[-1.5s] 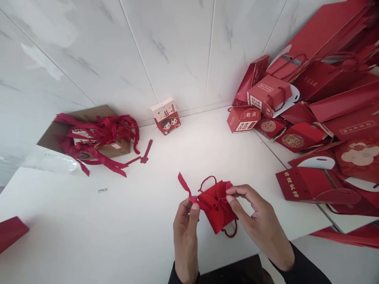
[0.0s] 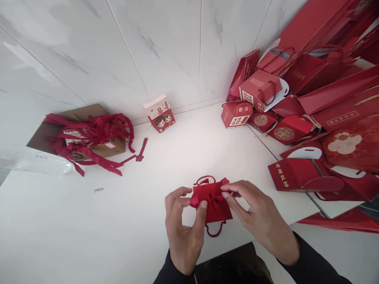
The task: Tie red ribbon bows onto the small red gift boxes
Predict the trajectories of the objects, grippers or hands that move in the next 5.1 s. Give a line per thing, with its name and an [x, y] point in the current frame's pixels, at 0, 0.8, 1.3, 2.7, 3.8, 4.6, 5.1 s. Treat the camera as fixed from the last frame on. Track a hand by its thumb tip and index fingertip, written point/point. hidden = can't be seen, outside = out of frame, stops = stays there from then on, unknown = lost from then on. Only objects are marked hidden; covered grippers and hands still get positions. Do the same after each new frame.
left hand: [200, 202]/[199, 206] [196, 203]/[200, 198] [206, 191]/[205, 187] [210, 194]/[215, 213] [206, 202]/[210, 194] [206, 214]/[211, 212] [204, 207]/[203, 205]
right hand: [226, 193]/[221, 191] [225, 205]/[217, 206] [216, 201]/[207, 194] [218, 192]/[212, 193] [215, 200]/[204, 187] [217, 196]/[214, 200] [218, 195]/[215, 199]

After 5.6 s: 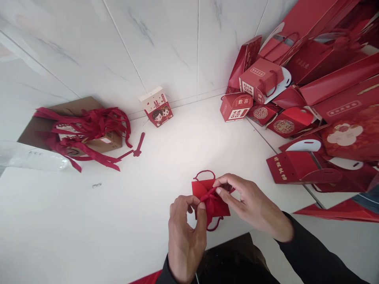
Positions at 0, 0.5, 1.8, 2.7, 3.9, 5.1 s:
red satin ribbon: [209, 196] [210, 199] [209, 205] [211, 201] [208, 206] [209, 206]
left hand: [198, 204]/[201, 211] [191, 213]/[192, 226] [198, 207]/[202, 211] [206, 207]/[209, 212] [203, 206]/[207, 205] [196, 208]/[198, 213]
right hand: [217, 187]/[215, 191] [224, 183]/[223, 188] [218, 210]/[214, 204] [215, 189]/[214, 194] [214, 206]/[208, 204] [214, 188]/[215, 194]

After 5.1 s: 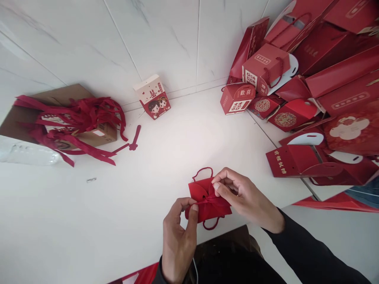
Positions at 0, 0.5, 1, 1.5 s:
left hand: [195, 203]/[197, 208] [197, 206]/[201, 202] [201, 199]/[205, 204] [202, 204]/[204, 201]
right hand: [214, 183]/[215, 189] [218, 205]/[217, 205] [214, 206]/[212, 212] [215, 187]/[213, 186]

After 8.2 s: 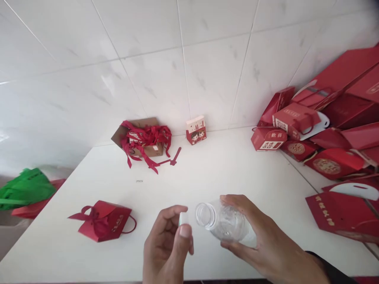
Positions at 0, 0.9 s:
clear plastic water bottle: [228, 223] [219, 218]
white bottle cap: [184, 219] [195, 203]
left hand: [182, 218]/[183, 215] [200, 207]/[199, 192]
right hand: [229, 236]/[222, 200] [225, 225]/[214, 198]

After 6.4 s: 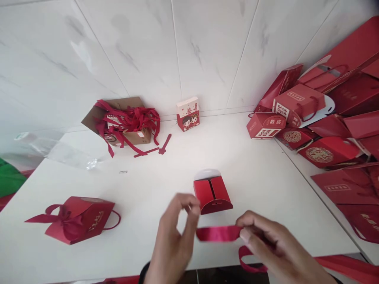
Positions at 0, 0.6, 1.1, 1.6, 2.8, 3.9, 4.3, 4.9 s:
small red gift box with slotted flaps: [212, 192] [206, 201] stops
red satin ribbon: hidden [227, 210] [237, 226] [237, 236] [240, 210] [238, 209] [237, 210] [231, 207]
left hand: [199, 206]/[201, 209] [194, 203]/[191, 187] [229, 220]/[219, 205] [226, 220]/[215, 214] [222, 207]/[218, 199] [222, 205]/[219, 201] [221, 206]/[219, 201] [223, 201]/[223, 206]

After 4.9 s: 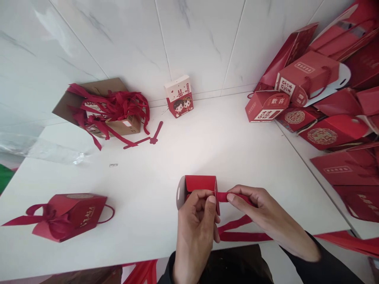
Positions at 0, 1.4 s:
red satin ribbon: [225, 198] [221, 233]
left hand: [216, 193]/[217, 196] [175, 195]/[174, 192]
right hand: [225, 193]/[223, 207] [196, 193]/[196, 203]

